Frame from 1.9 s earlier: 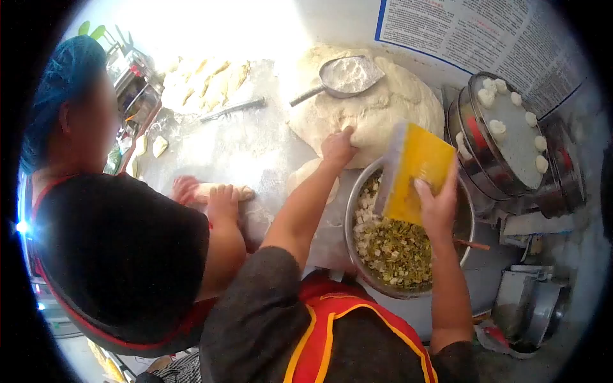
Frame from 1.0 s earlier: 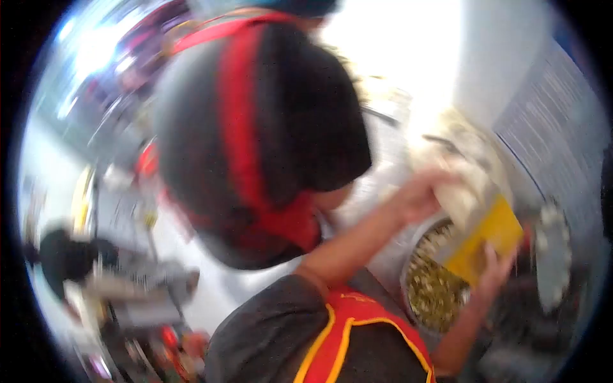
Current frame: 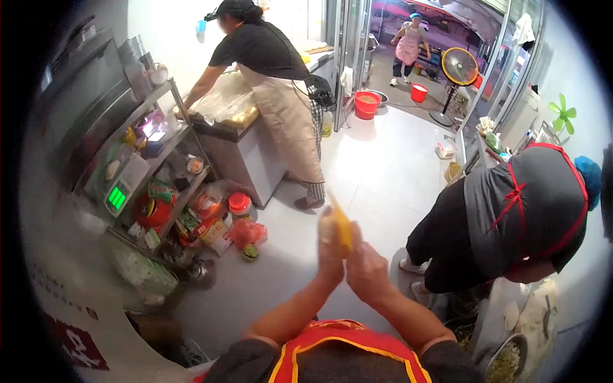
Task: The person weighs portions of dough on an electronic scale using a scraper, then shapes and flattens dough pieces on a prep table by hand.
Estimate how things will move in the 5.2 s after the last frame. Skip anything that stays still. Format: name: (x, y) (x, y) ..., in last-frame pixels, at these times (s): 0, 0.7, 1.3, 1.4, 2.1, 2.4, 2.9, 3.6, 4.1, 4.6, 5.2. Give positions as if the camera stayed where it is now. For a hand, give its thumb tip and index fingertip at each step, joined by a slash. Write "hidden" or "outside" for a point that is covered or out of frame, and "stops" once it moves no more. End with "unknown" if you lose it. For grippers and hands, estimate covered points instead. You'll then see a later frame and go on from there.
yellow dough scraper: (341, 225) (208, 183) (204, 137) (208, 140) (226, 110) (242, 89) (247, 103) (275, 100) (275, 62) (274, 68) (280, 68)
oblong ragged dough piece: (328, 230) (201, 199) (181, 160) (183, 153) (176, 156) (167, 155) (159, 159) (233, 72) (236, 85) (225, 68) (231, 80)
clear plastic sheet: (226, 99) (226, 99) (226, 99) (226, 99) (226, 99) (226, 99) (229, 95) (250, 83) (250, 91) (241, 79) (239, 89)
left hand: (332, 227)/(331, 214) (189, 188)/(202, 184) (176, 153)/(186, 147) (185, 144)/(191, 141) (170, 147)/(180, 150) (154, 148)/(171, 144) (151, 149)/(168, 146) (228, 61)/(239, 67) (232, 72)/(244, 79) (222, 59)/(233, 68) (233, 72)/(237, 76)
right hand: (347, 253)/(357, 225) (225, 197)/(218, 174) (210, 152)/(213, 132) (212, 154)/(217, 136) (228, 110)/(240, 96) (245, 87)/(250, 84) (248, 99)/(250, 99) (277, 95)/(280, 95) (279, 58)/(279, 58) (277, 61)/(277, 58) (284, 63)/(289, 61)

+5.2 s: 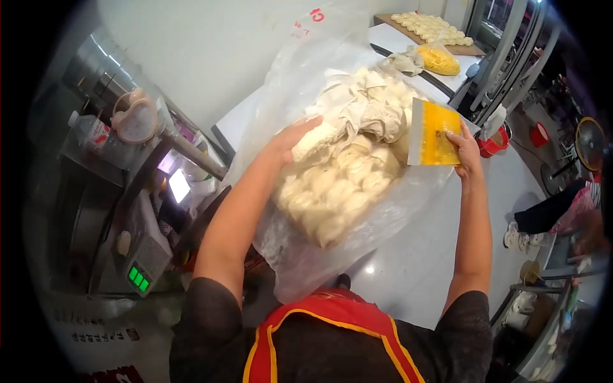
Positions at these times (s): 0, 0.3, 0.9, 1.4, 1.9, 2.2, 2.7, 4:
yellow dough scraper: (435, 133) (455, 140) (418, 89) (432, 107) (452, 161) (455, 154) (428, 167) (419, 234)
oblong ragged dough piece: (314, 141) (320, 133) (292, 220) (328, 247) (338, 251) (332, 243) (291, 252) (296, 262)
clear plastic sheet: (330, 153) (345, 146) (331, 130) (333, 142) (344, 145) (341, 144) (345, 147) (345, 147)
left hand: (322, 120)/(331, 126) (329, 108)/(344, 114) (290, 194)/(308, 190) (335, 227)/(345, 221) (336, 223)/(359, 236) (313, 218)/(345, 224) (277, 224)/(303, 233) (284, 239)/(307, 248)
right hand: (448, 132)/(455, 119) (469, 139)/(472, 126) (434, 87)/(445, 91) (445, 104)/(449, 104) (460, 158)/(464, 156) (466, 155)/(464, 151) (440, 167)/(432, 160) (432, 240)/(426, 230)

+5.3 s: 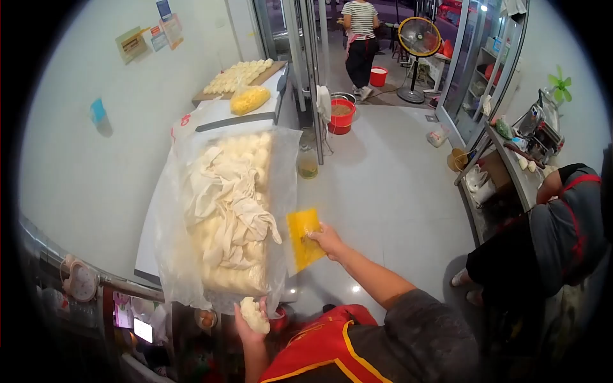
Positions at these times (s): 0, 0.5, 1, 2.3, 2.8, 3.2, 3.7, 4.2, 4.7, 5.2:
yellow dough scraper: (304, 239) (315, 265) (298, 273) (310, 256) (281, 190) (209, 308) outside outside outside outside
oblong ragged dough piece: (254, 315) (262, 318) (255, 308) (244, 307) (220, 372) outside outside outside outside hidden
left hand: (233, 304)/(251, 296) (242, 306)/(258, 301) (234, 298)/(249, 291) (225, 293)/(240, 291) (204, 379)/(205, 363) outside outside outside outside unknown
right hand: (308, 234)/(307, 226) (325, 256)/(315, 249) (302, 270)/(299, 258) (315, 253)/(313, 246) (292, 189)/(292, 181) (216, 311)/(214, 287) outside outside unknown

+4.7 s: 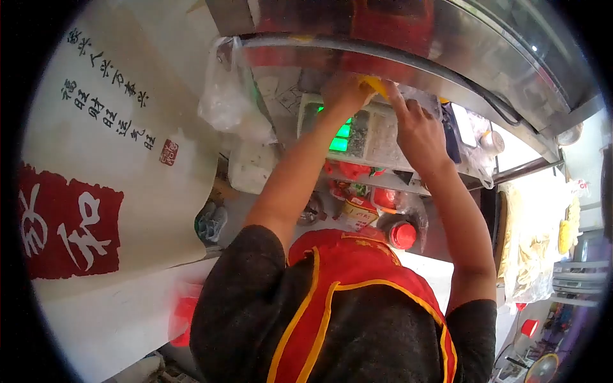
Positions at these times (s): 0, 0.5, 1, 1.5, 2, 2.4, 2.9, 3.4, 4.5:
yellow dough scraper: (375, 86) (361, 83) (366, 98) (407, 125) (419, 135) (485, 250) outside outside outside
oblong ragged dough piece: (345, 112) (299, 148) (278, 158) (281, 140) (360, 94) (417, 216) (444, 330) outside outside
small dough lump: (372, 83) (372, 83) (372, 83) (372, 83) (385, 93) (399, 104) (460, 318) outside outside
left hand: (374, 86)/(365, 78) (282, 146)/(294, 125) (264, 152)/(273, 141) (258, 117)/(274, 117) (364, 92)/(362, 81) (441, 173)/(440, 154) (460, 331)/(463, 325) outside outside
right hand: (405, 118)/(390, 83) (393, 109)/(375, 78) (407, 132)/(384, 97) (432, 154)/(426, 124) (441, 173)/(443, 141) (470, 275)/(494, 252) outside outside outside

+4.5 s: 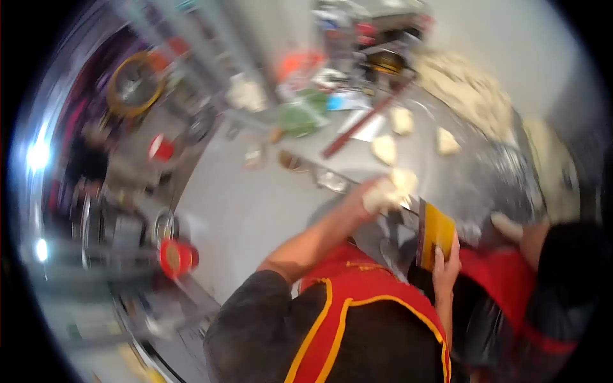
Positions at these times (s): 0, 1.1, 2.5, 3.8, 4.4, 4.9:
yellow dough scraper: (435, 237) (444, 215) (406, 306) outside outside outside
oblong ragged dough piece: (380, 196) (433, 149) (430, 156) outside outside outside
small dough lump: (402, 182) (387, 156) (387, 156) hidden hidden hidden
rounded dough lump: (384, 148) (384, 148) (384, 148) outside outside outside
left hand: (400, 193)/(409, 183) (427, 156)/(436, 149) (423, 164)/(434, 150) outside outside outside
right hand: (442, 249)/(455, 229) (442, 229)/(463, 219) (394, 318)/(414, 321) outside outside outside

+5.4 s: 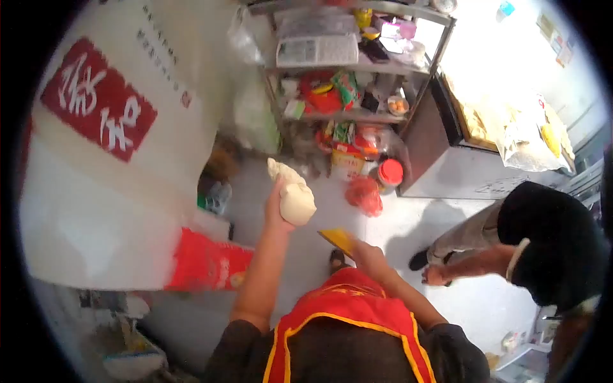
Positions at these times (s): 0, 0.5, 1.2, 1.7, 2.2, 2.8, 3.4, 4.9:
yellow dough scraper: (338, 240) (360, 163) (351, 112) (361, 103) (373, 96) (373, 110) (354, 134) (495, 337)
oblong ragged dough piece: (283, 172) (285, 33) hidden hidden hidden hidden (320, 23) hidden
rounded dough lump: (297, 203) (306, 44) (296, 32) (289, 24) (306, 26) (316, 35) (348, 62) (512, 286)
left hand: (277, 177)/(289, 173) (284, 33)/(296, 33) (282, 19)/(286, 21) (282, 7)/(290, 6) (311, 14)/(311, 5) (332, 27)/(334, 26) (348, 47)/(359, 57) (523, 280)/(521, 292)
right hand: (354, 252)/(350, 233) (368, 174)/(371, 157) (356, 119)/(365, 107) (367, 110)/(373, 96) (376, 102)/(386, 91) (375, 119)/(388, 109) (344, 148)/(362, 140) (487, 344)/(495, 349)

